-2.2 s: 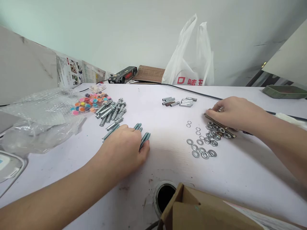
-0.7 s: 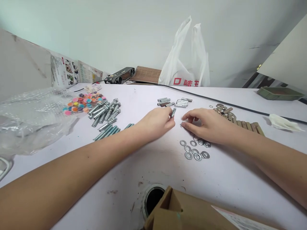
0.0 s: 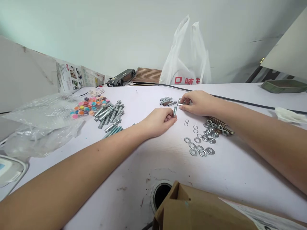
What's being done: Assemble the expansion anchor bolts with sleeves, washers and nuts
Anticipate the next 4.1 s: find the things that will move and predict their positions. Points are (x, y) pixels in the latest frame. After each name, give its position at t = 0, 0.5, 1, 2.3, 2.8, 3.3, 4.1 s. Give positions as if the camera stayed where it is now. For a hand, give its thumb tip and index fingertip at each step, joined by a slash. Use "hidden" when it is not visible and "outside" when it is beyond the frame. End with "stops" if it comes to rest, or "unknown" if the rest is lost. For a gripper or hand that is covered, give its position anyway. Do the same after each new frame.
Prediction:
silver expansion sleeve: (183, 104) (185, 101) (178, 103) (173, 113) stops
flat steel washer: (187, 140) (187, 140) (187, 140) (187, 140) (186, 140) (187, 140) (174, 110)
right hand: (180, 107)/(181, 105) (178, 108)/(177, 110) (171, 108)/(173, 110) (189, 120)/(191, 122) (195, 142)/(194, 141) (192, 143)/(195, 142) (175, 109)/(174, 109)

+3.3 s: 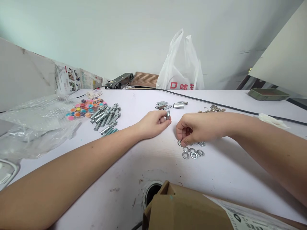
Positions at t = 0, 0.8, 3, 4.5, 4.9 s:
flat steel washer: (180, 143) (168, 115) stops
right hand: (185, 146)/(187, 145) (169, 114)/(169, 114) unknown

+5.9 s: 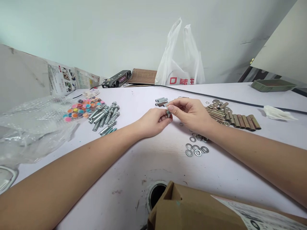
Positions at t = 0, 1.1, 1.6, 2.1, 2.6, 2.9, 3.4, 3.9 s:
right hand: (167, 109)/(166, 110) (169, 111)/(166, 106) (174, 105)/(171, 114) (180, 100)/(179, 115) (181, 102)/(179, 113) (170, 114)/(165, 110) (169, 119)/(163, 113) (166, 118)/(170, 112)

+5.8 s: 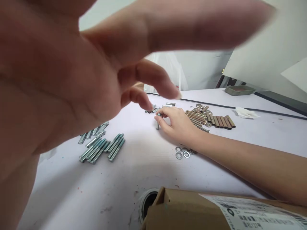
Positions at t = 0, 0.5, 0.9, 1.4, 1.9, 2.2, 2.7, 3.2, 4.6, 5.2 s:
silver anchor bolt: (158, 123) (155, 122) (154, 124) (149, 117) (75, 128) (77, 129) hidden hidden hidden hidden
silver expansion sleeve: (158, 124) (155, 123) (154, 126) (115, 127) (74, 129) (76, 130) hidden hidden hidden hidden
steel hex nut: (158, 114) (156, 114) (155, 116) (150, 114) (82, 119) (83, 122) hidden hidden hidden hidden
silver anchor bolt: hidden hidden hidden hidden (115, 148) (115, 148) (115, 148) (113, 151) (152, 115) (153, 113)
silver anchor bolt: hidden hidden hidden hidden (115, 151) (115, 151) (115, 151) (118, 153) (166, 138) (166, 138)
right hand: (156, 117)/(155, 119) (155, 118)/(154, 119) (153, 118)/(153, 120) (148, 117)/(150, 118) (153, 124)/(152, 121) (153, 125)/(152, 122) (155, 126)/(153, 128) (158, 121)/(157, 125) (160, 105)/(159, 106) (156, 109)/(154, 111)

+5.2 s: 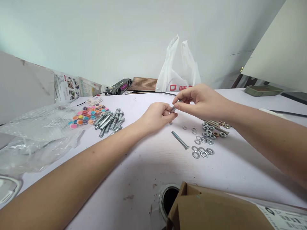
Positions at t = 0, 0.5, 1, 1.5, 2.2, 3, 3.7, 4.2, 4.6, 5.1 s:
silver expansion sleeve: (175, 106) (171, 113) (169, 116) (170, 115) (169, 115) (170, 116) stops
flat steel washer: (197, 142) (197, 142) (197, 142) (197, 142) (197, 139) (181, 126) (171, 109) (171, 112) (171, 112) (169, 114)
left hand: (179, 114)/(172, 120) (177, 122)/(169, 126) (176, 122)/(171, 124) (174, 121)/(170, 125) (174, 122)/(169, 125) (174, 122)/(166, 125) (175, 121)/(166, 127) (174, 122)/(166, 127) (173, 122)/(168, 127) (174, 122)/(169, 126)
right hand: (177, 106)/(174, 109) (178, 111)/(176, 107) (207, 138)/(205, 135) (209, 139)/(210, 139) (202, 141)/(201, 143) (184, 127)/(183, 125) (171, 109)/(169, 108) (172, 112)/(168, 115) (171, 115)/(168, 116) (209, 124)/(207, 124)

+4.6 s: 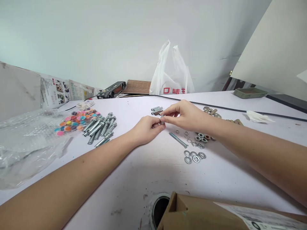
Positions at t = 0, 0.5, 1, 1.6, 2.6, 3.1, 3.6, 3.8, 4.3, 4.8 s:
silver anchor bolt: (162, 120) (161, 120) (161, 120) (162, 121) (161, 121) (157, 117) (92, 134) hidden hidden hidden
steel hex nut: hidden hidden (199, 129) (162, 117) (161, 117) (157, 113) hidden hidden hidden hidden
silver anchor bolt: (178, 140) (178, 140) (178, 140) (178, 140) (178, 140) (178, 140) (172, 136) (170, 134) (163, 130) (164, 130)
silver anchor bolt: hidden hidden hidden hidden hidden hidden (106, 152) (106, 152) (110, 154) (115, 155)
left hand: (165, 127)/(160, 132) (166, 126)/(161, 131) (166, 126)/(159, 132) (166, 128)/(157, 132) (166, 127)/(159, 134) (163, 119)/(157, 128) (111, 116)/(102, 118) (105, 135)/(95, 136) (126, 148)/(116, 153) (125, 155)/(104, 147)
right hand: (162, 120)/(160, 121) (200, 128)/(198, 128) (201, 132)/(203, 131) (160, 115)/(162, 118) (174, 102)/(168, 117) (174, 112)/(184, 130) (163, 137)/(175, 141) (159, 129)/(168, 133) (164, 123)/(165, 127) (165, 122)/(167, 127)

